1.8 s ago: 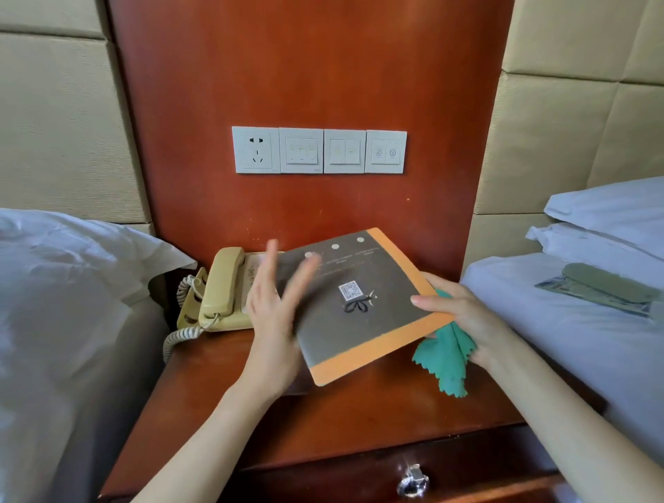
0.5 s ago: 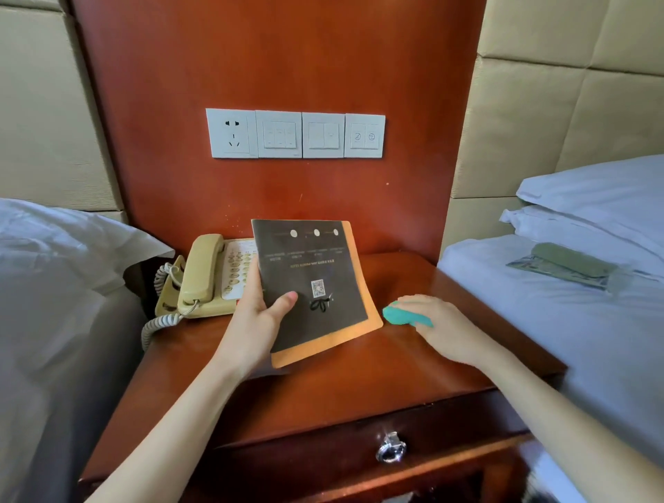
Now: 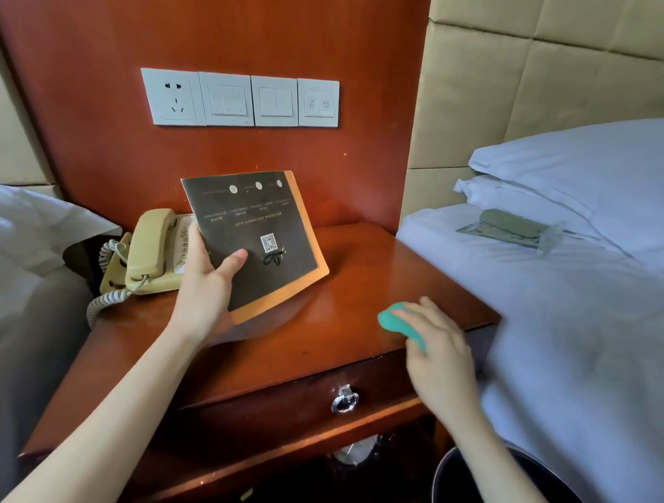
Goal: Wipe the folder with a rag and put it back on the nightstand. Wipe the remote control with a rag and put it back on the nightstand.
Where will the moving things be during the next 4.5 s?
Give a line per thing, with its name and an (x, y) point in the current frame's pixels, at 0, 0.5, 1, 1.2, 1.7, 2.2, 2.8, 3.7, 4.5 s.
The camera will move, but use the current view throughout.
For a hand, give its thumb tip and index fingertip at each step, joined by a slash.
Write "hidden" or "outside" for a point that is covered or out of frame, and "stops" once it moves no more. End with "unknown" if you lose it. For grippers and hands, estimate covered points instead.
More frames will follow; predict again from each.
gray and orange folder: (257, 244) (284, 222) (338, 214) (339, 214) (332, 218) (351, 251) (344, 250) stops
green rag: (400, 324) (352, 315) (390, 312) stops
left hand: (243, 249)/(228, 214) (265, 235)/(257, 201) (287, 226)/(319, 213) (278, 220)/(326, 205) (299, 244)/(297, 233) (313, 261)/(309, 245) (309, 264)/(305, 252) (355, 213)/(368, 221) (460, 218)/(462, 210)
right hand: (415, 347)/(390, 313) (357, 309)/(343, 292) (420, 170)/(371, 201) (382, 202)/(376, 206) (355, 235)/(363, 215) (393, 256)/(386, 246) (387, 255)/(385, 253) (445, 217)/(436, 221) (509, 229)/(535, 231)

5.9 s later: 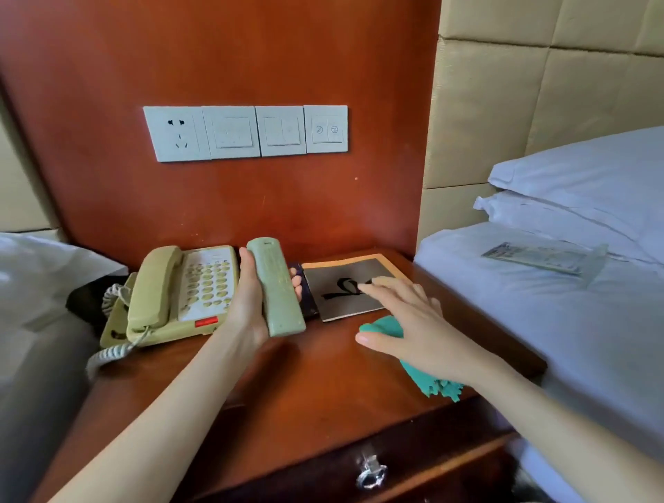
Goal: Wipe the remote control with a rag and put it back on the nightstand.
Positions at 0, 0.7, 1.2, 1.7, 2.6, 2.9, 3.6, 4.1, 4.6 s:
green rag: (415, 363) (360, 289) (319, 266) (295, 308) (295, 311) (327, 279) (279, 329) (330, 276) (339, 272)
pale green remote control: (275, 286) (276, 318) (277, 312) (260, 310) (256, 307) (287, 320) (241, 304) (294, 323) (284, 322)
left hand: (246, 242)/(293, 266) (265, 268)/(306, 289) (260, 261)/(300, 281) (242, 263)/(288, 278) (228, 263)/(279, 277) (273, 268)/(313, 294) (212, 261)/(259, 266) (286, 264)/(324, 292) (269, 273)/(306, 291)
right hand: (358, 328)/(356, 278) (338, 277)/(325, 258) (306, 260)/(300, 233) (279, 310)/(258, 290) (286, 314)/(260, 307) (312, 265)/(300, 245) (268, 338)/(243, 326) (317, 263)/(305, 243) (330, 244)/(324, 239)

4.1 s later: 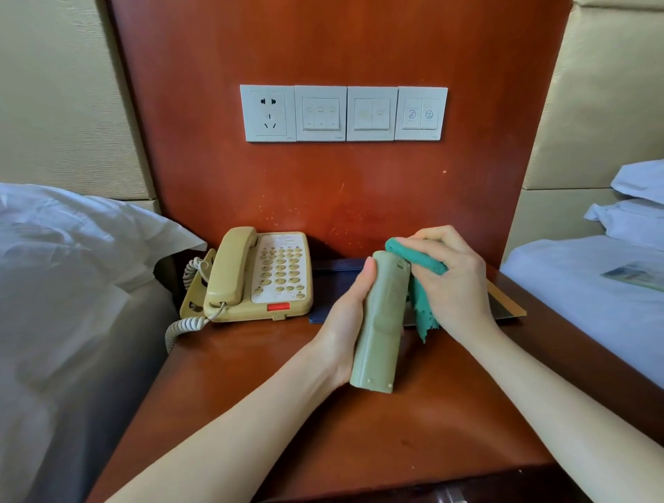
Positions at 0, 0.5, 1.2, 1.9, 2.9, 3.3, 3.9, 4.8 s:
green rag: (418, 275) (425, 271) (372, 288) (376, 314) (374, 290) (358, 313) (372, 302) (374, 328)
pale green remote control: (381, 322) (364, 318) (341, 303) (337, 306) (348, 317) (333, 302) (337, 298) (318, 303)
left hand: (376, 255)/(414, 291) (350, 262)/(389, 288) (315, 264)/(361, 269) (313, 256)/(361, 276) (334, 258)/(381, 285) (307, 246)/(357, 272) (310, 247)/(336, 266) (288, 247)/(318, 266)
right hand: (407, 258)/(397, 234) (424, 237)/(414, 232) (376, 300)/(354, 279) (372, 300)/(353, 297) (384, 286)/(361, 281) (364, 312)/(337, 310) (373, 300)/(351, 300) (375, 319)/(355, 305)

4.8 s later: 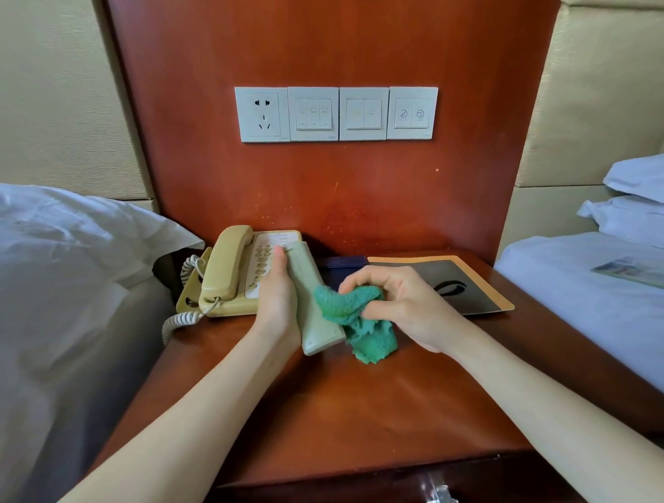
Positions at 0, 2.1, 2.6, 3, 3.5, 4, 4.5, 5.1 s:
green rag: (360, 319) (357, 344) (377, 318) (391, 280) (357, 347) (395, 275) (360, 323) (403, 269)
pale green remote control: (309, 298) (309, 281) (333, 303) (350, 314) (306, 280) (371, 305) (331, 285) (362, 309)
left hand: (279, 243)/(309, 261) (279, 255)/(308, 261) (328, 250)/(351, 275) (350, 255)/(373, 288) (289, 232)/(323, 259) (369, 259)/(391, 272) (325, 252)/(358, 274) (362, 266)/(388, 295)
right hand: (361, 312)/(341, 297) (355, 317)/(337, 322) (370, 289)/(354, 288) (398, 264)/(381, 251) (348, 316)/(330, 316) (403, 259)/(391, 241) (360, 302)/(337, 291) (412, 255)/(400, 236)

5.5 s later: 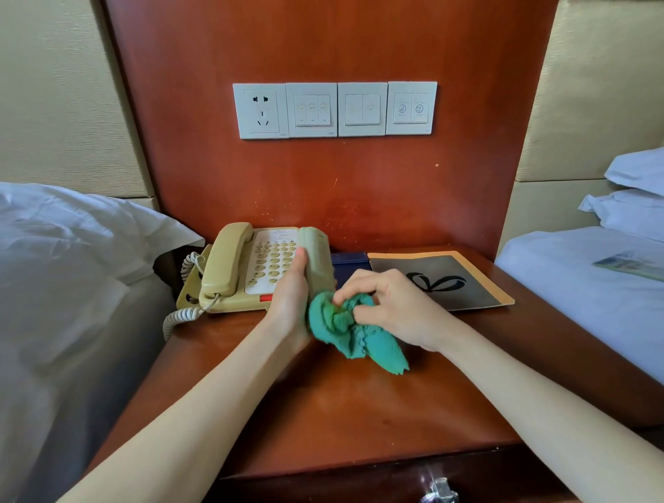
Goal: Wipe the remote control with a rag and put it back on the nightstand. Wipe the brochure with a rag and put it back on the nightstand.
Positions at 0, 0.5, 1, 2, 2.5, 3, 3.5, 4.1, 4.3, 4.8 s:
green rag: (353, 330) (380, 276) (408, 265) (411, 351) stops
pale green remote control: (317, 275) (346, 283) (369, 268) (331, 263) (355, 284) (326, 282) stops
left hand: (302, 244)/(336, 267) (336, 242)/(372, 269) (376, 279)/(366, 231) (311, 283)/(354, 252) (349, 284)/(340, 260) (336, 302)/(317, 265) (334, 274)/(333, 260) (384, 238)/(396, 249) (443, 234)/(458, 246) (609, 246)/(610, 252)
right hand: (350, 312)/(328, 306) (389, 259)/(375, 241) (408, 251)/(392, 231) (375, 271)/(368, 269) (377, 285)/(377, 287) (370, 294)/(354, 288) (388, 275)/(377, 271) (506, 236)/(490, 236) (591, 229)/(578, 226) outside

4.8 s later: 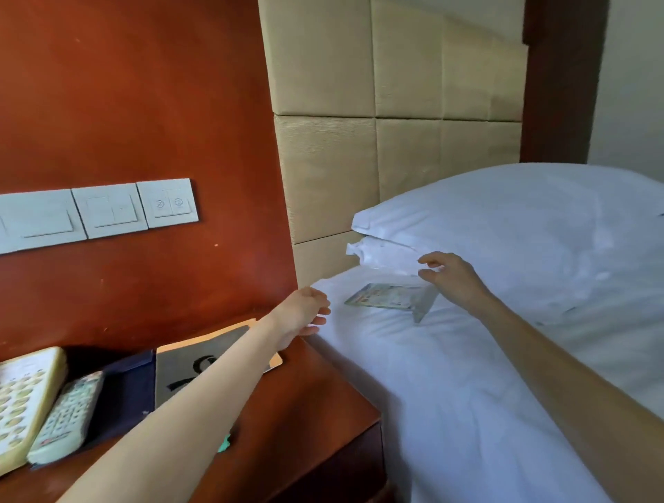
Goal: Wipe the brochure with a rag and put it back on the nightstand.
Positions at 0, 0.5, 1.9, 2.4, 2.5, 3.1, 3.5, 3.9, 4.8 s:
green rag: (224, 444) (224, 444) (224, 444) (224, 444) (224, 444) (191, 448) (175, 326) (112, 405) (128, 421)
brochure in clear acrylic stand: (392, 298) (399, 300) (134, 338) (155, 360) (151, 368) (112, 371) (147, 387) (139, 367) (151, 371)
left hand: (326, 298)/(331, 301) (379, 294)/(386, 301) (25, 388)/(27, 345) (10, 413)/(41, 403) (10, 416)/(35, 408) outside (7, 417)/(25, 406) outside/(16, 407) (7, 417)/(34, 405)
right hand: (420, 270)/(418, 263) (420, 274)/(420, 284) (102, 341)/(136, 314) (158, 340)/(151, 340) (150, 348)/(158, 343) outside/(99, 481) (128, 351)/(127, 319) (34, 454)/(27, 427) (57, 449)/(40, 415)

